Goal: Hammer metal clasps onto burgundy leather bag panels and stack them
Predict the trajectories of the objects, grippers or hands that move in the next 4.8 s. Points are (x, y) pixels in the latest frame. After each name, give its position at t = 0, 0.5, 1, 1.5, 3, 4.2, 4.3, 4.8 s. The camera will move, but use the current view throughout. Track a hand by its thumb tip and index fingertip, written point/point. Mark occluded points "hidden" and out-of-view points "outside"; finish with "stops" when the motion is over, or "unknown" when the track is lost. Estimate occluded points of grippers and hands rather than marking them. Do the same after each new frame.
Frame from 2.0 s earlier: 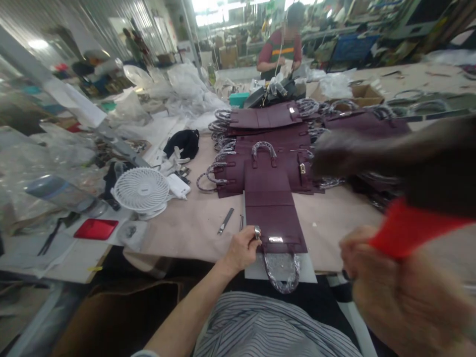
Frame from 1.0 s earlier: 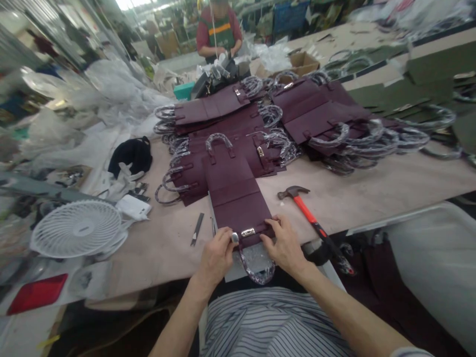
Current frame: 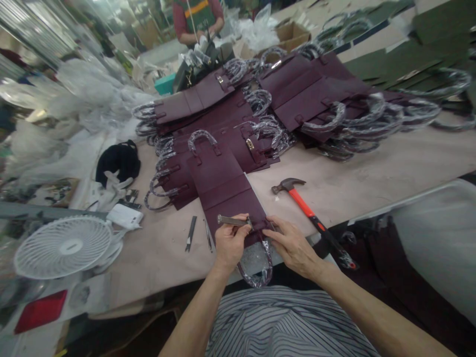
claw hammer with red and black handle: (312, 217) (312, 217) (312, 217) (312, 217) (312, 217) (313, 228) (319, 219) (322, 227)
two-pronged metal punch: (233, 221) (237, 218) (233, 217) (238, 219) (252, 228) (257, 224) (256, 225) (262, 220)
left hand: (248, 224)/(247, 218) (250, 222)/(251, 217) (247, 220)/(247, 216) (251, 222)/(251, 218) (260, 227)/(261, 224) (262, 227)/(266, 223) stops
right hand: (274, 240)/(263, 232) (276, 238)/(264, 232) (279, 236)/(262, 233) (279, 236)/(262, 232) (288, 240)/(273, 232) (299, 209)/(303, 220) (310, 206)/(313, 220) unknown

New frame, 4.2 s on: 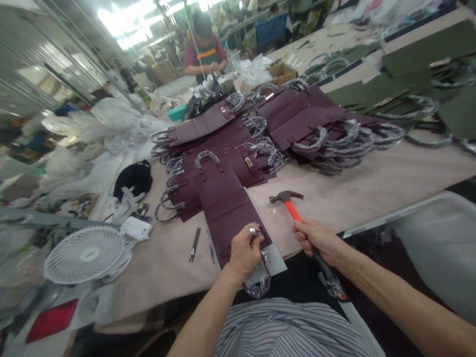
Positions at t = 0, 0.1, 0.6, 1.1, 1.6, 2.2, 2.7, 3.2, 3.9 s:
claw hammer with red and black handle: (305, 236) (307, 226) (308, 233) (310, 242) (295, 208) (301, 213) stops
two-pronged metal punch: (254, 232) (253, 233) (260, 228) (258, 230) (262, 226) (179, 228) (173, 241) stops
left hand: (259, 235)/(262, 232) (259, 235)/(261, 231) (260, 235)/(263, 233) (259, 235)/(262, 235) (260, 235)/(262, 236) (186, 231)/(185, 237) (231, 250)/(231, 250) (222, 261)/(229, 261) (197, 246)/(199, 241)

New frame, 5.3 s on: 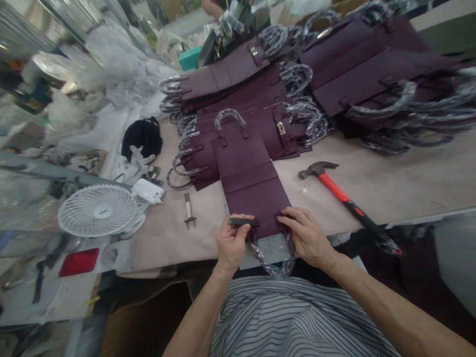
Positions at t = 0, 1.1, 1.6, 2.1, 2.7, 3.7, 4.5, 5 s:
claw hammer with red and black handle: (345, 200) (345, 200) (345, 200) (344, 202) (344, 203) hidden (342, 236) (335, 248)
flat dark metal chisel: (242, 222) (252, 226) (250, 226) (251, 226) (256, 222) (255, 221) (255, 227) (258, 220)
left hand: (248, 223)/(245, 219) (255, 227)/(257, 222) (254, 227)/(257, 222) (254, 227)/(257, 222) (258, 225)/(262, 222) stops
right hand: (292, 228)/(276, 220) (296, 226)/(282, 215) (344, 206)/(347, 197) (344, 205)/(345, 201) (342, 207)/(341, 203) unknown

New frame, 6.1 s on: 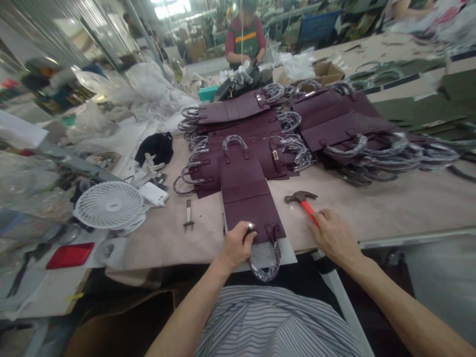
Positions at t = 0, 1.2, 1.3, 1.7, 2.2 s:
right hand: (310, 222)/(311, 220) (268, 234)/(265, 228) (268, 234)/(265, 228) (267, 235)/(265, 228) (315, 224)/(321, 222)

